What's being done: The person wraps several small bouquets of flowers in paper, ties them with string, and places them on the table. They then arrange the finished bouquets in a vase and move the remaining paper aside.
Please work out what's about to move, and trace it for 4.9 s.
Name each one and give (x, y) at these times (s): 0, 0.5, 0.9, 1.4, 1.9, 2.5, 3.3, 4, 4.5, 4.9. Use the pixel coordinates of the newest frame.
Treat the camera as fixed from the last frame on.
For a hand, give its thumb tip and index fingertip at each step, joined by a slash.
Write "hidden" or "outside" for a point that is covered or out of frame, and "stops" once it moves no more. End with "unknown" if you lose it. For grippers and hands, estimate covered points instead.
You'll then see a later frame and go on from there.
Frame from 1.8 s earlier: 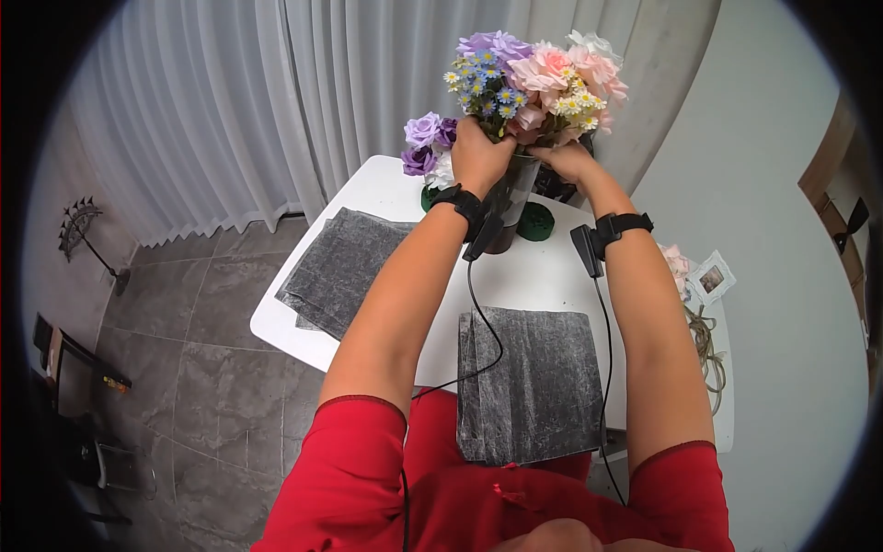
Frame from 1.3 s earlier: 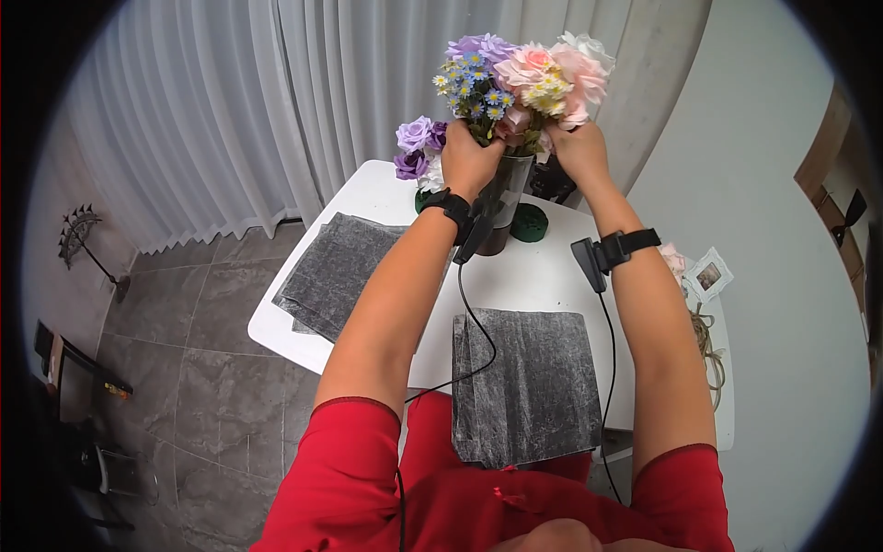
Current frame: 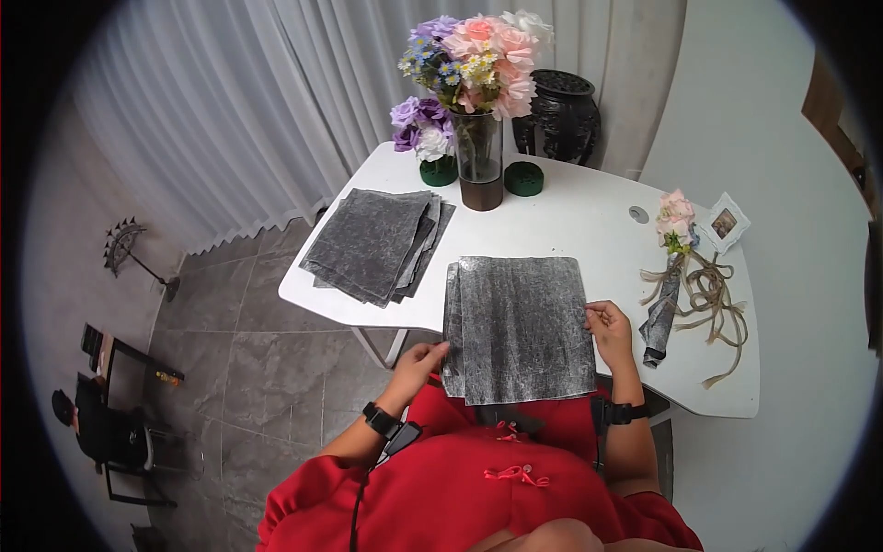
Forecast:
dark gray wrapping paper: (521, 330) (502, 299) (383, 212) (374, 239) (367, 235) stops
silvery gray wrapping paper: (662, 310) (662, 310) (662, 310) (662, 310) (662, 310) (662, 310) (662, 310) (664, 298) (641, 306) (575, 302)
small pink rose bouquet: (676, 222) (676, 222) (676, 222) (676, 222) (676, 222) (676, 222) (676, 222) (674, 221) (668, 224) (579, 198)
jute twine piece: (665, 273) (665, 273) (665, 273) (665, 273) (665, 273) (665, 273) (665, 273) (665, 273) (648, 269) (571, 248)
left hand: (442, 345)/(444, 355) (436, 310)/(429, 292) (316, 219)/(311, 211) (334, 227)/(326, 211) (565, 270)/(564, 237) (568, 295)/(576, 270) (555, 228)/(568, 228) (532, 214)/(543, 213) (537, 218)/(547, 217) (546, 223)/(559, 230)
right hand: (589, 311)/(585, 307) (586, 316)/(584, 311) (587, 313)/(585, 310) (588, 313)/(585, 309) (606, 303)/(603, 299) (604, 302)/(602, 299) (592, 306)/(592, 303) (656, 312)/(670, 303) (625, 324)/(646, 318) (575, 319)/(582, 300)

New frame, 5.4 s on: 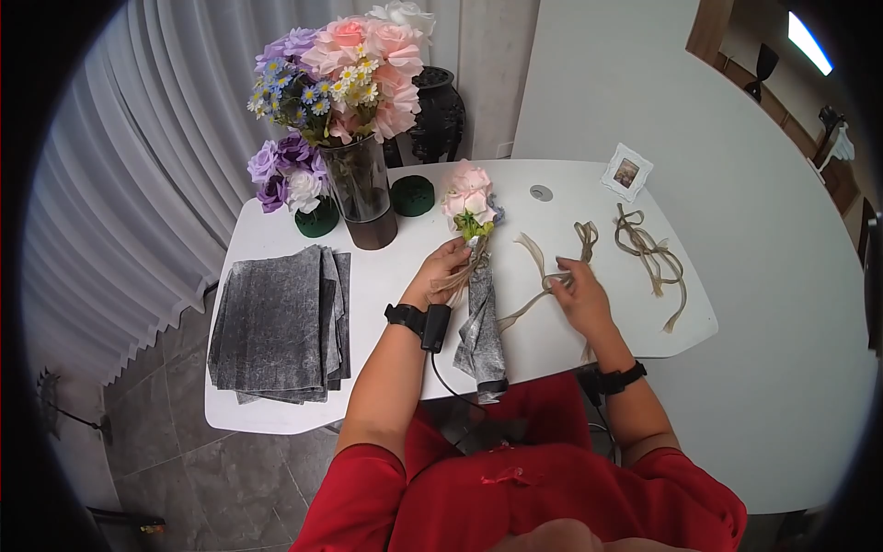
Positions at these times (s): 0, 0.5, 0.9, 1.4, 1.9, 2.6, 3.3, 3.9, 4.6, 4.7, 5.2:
silvery gray wrapping paper: (481, 327) (497, 327) (518, 318) (503, 324) (476, 335) (502, 327) (494, 333) (494, 341) (476, 345) (472, 343) (483, 343)
small pink rose bouquet: (470, 203) (460, 193) (444, 204) (452, 191) (452, 195) (453, 197) (457, 197) (469, 200) (464, 202) (460, 203) (450, 208)
jute twine piece: (472, 264) (479, 263) (481, 265) (478, 249) (465, 264) (499, 243) (495, 275) (518, 267) (469, 260) (464, 258) (461, 259)
jute twine piece: (557, 275) (619, 249) (600, 244) stops
right hand: (555, 288)/(561, 278) (618, 264)/(614, 253) (497, 274)/(498, 257) (480, 266)/(490, 251) (472, 278)/(466, 271) (494, 240)/(496, 243) (490, 268)/(496, 268) (573, 264)/(571, 273) (486, 282)/(485, 271) (482, 279)/(482, 270) (487, 281)/(491, 271)

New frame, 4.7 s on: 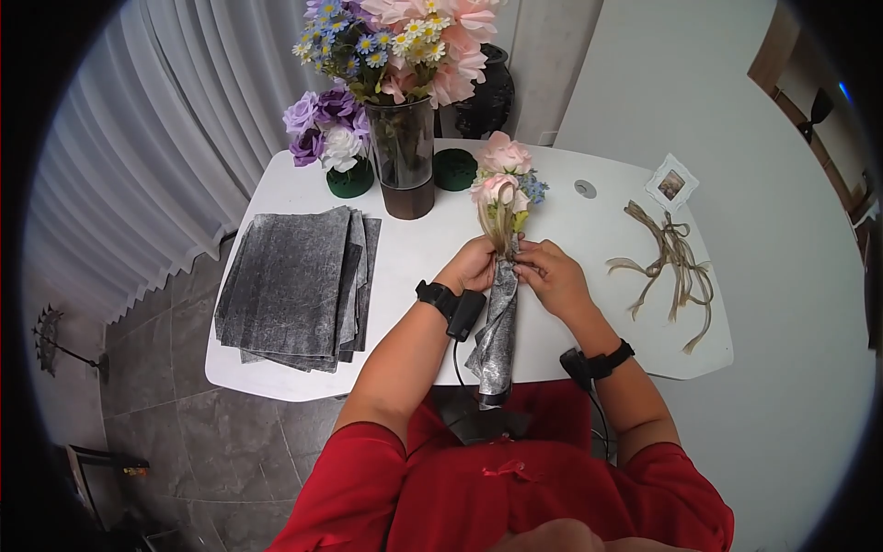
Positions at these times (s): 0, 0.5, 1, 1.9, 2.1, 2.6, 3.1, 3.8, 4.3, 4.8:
silvery gray wrapping paper: (495, 333) (503, 332) (558, 313) (575, 285) (556, 301) (544, 314) (542, 320) stops
small pink rose bouquet: (505, 185) (491, 189) (477, 197) (485, 197) (485, 197) (487, 192) (492, 195) (536, 203) (552, 209) (552, 209)
jute twine piece: (505, 244) (501, 244) (544, 261) (630, 331) (605, 341) (651, 452) (667, 244) (667, 261) stops
left hand: (506, 235)/(525, 239) (499, 233)/(515, 237) (507, 232)/(521, 234) (504, 223)/(515, 230) (510, 225)/(512, 238) (511, 231)/(518, 234) (522, 238)/(525, 239) (527, 272)/(531, 237) stops
right hand: (519, 269)/(521, 259) (523, 272)/(529, 261) (582, 266)/(586, 267) (724, 338)/(713, 338) (651, 326)/(656, 325) (696, 445)/(683, 443) (663, 245)/(669, 237) (552, 289)/(561, 254) (578, 293)/(583, 258) (604, 295)/(599, 261)

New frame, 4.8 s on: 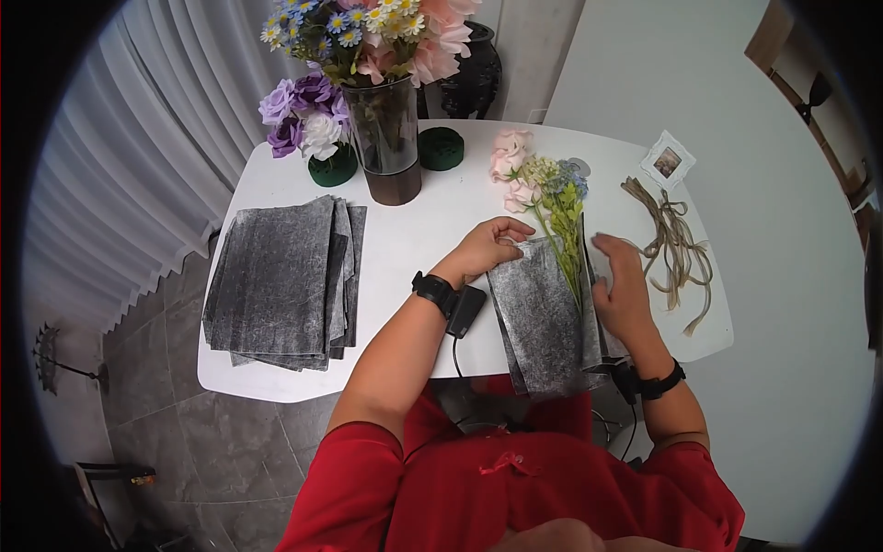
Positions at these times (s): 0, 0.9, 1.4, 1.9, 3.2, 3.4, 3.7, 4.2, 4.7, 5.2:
small pink rose bouquet: (549, 197) (553, 198) (713, 143) (682, 153) (514, 109) (503, 102) (577, 102) outside outside outside
left hand: (519, 257)/(531, 233) (510, 246)/(521, 229) (508, 246)/(520, 231) (508, 246)/(520, 231) (503, 211)/(504, 209) (501, 209)/(505, 204) (519, 227)/(518, 213) (510, 227)/(495, 191) (502, 223)/(488, 190) (503, 226)/(492, 194)
right hand: (604, 279)/(598, 244) (603, 279)/(599, 285) (623, 228)/(608, 229) (594, 251)/(587, 251) (514, 247)/(511, 244) (525, 184)/(529, 184) (524, 155)/(523, 166) outside outside (403, 18)/outside

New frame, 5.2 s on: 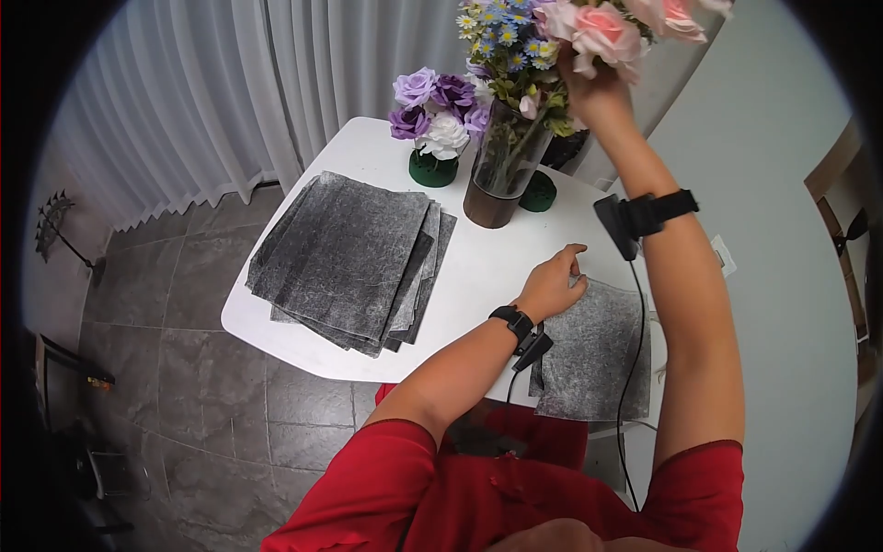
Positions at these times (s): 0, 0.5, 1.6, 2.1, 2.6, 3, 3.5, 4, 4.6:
small pink rose bouquet: (607, 34) (633, 38) (644, 81) (663, 42) (660, 58) (641, 76) (635, 67) (586, 80) (586, 80)
left hand: (582, 279)/(581, 248) (581, 278)/(581, 250) (578, 274)/(578, 248) (577, 273)/(577, 250) (576, 274)/(577, 252) (574, 274)/(575, 252) (576, 275)/(577, 252) (575, 271)/(576, 251) (566, 275)/(558, 250)
right hand: (572, 71)/(563, 47) (573, 66)/(573, 56) (609, 130)/(607, 123) (637, 48)/(645, 38) (581, 86)/(594, 83) (549, 114)/(565, 116) (635, 70)/(636, 71) (616, 179)/(620, 162) (637, 405)/(645, 391)

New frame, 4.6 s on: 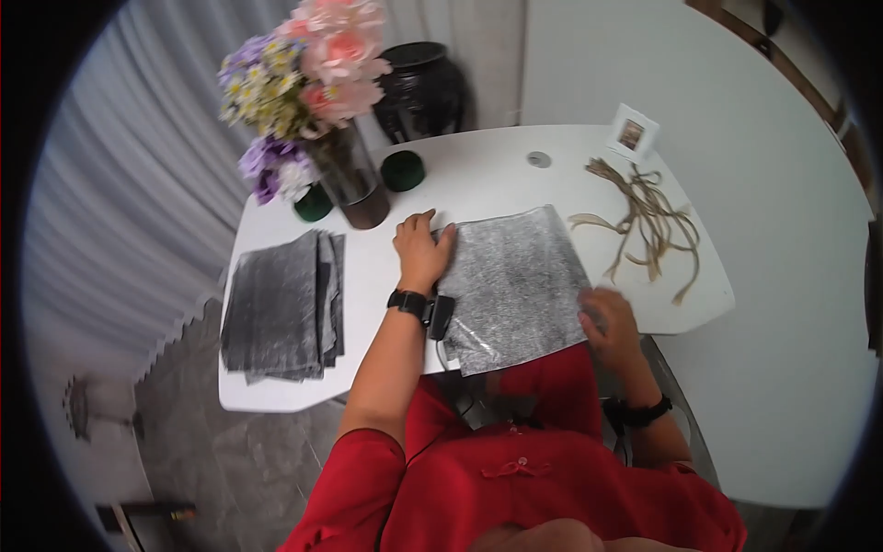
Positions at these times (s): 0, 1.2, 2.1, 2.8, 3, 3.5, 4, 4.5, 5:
silvery gray wrapping paper: (510, 290) (463, 339) (289, 323) (266, 319) (264, 318) (255, 283) (212, 304) (261, 318) (259, 321)
left hand: (448, 231)/(432, 213) (425, 391)/(409, 380) (270, 355)/(249, 335) (306, 290)/(303, 298) (310, 282)/(307, 292) (227, 259)/(227, 268) (262, 261)/(260, 266) (304, 288)/(302, 289) (301, 294)/(298, 292)
right hand: (580, 322)/(583, 304) (567, 296)/(570, 275) (579, 283)/(580, 267) stops

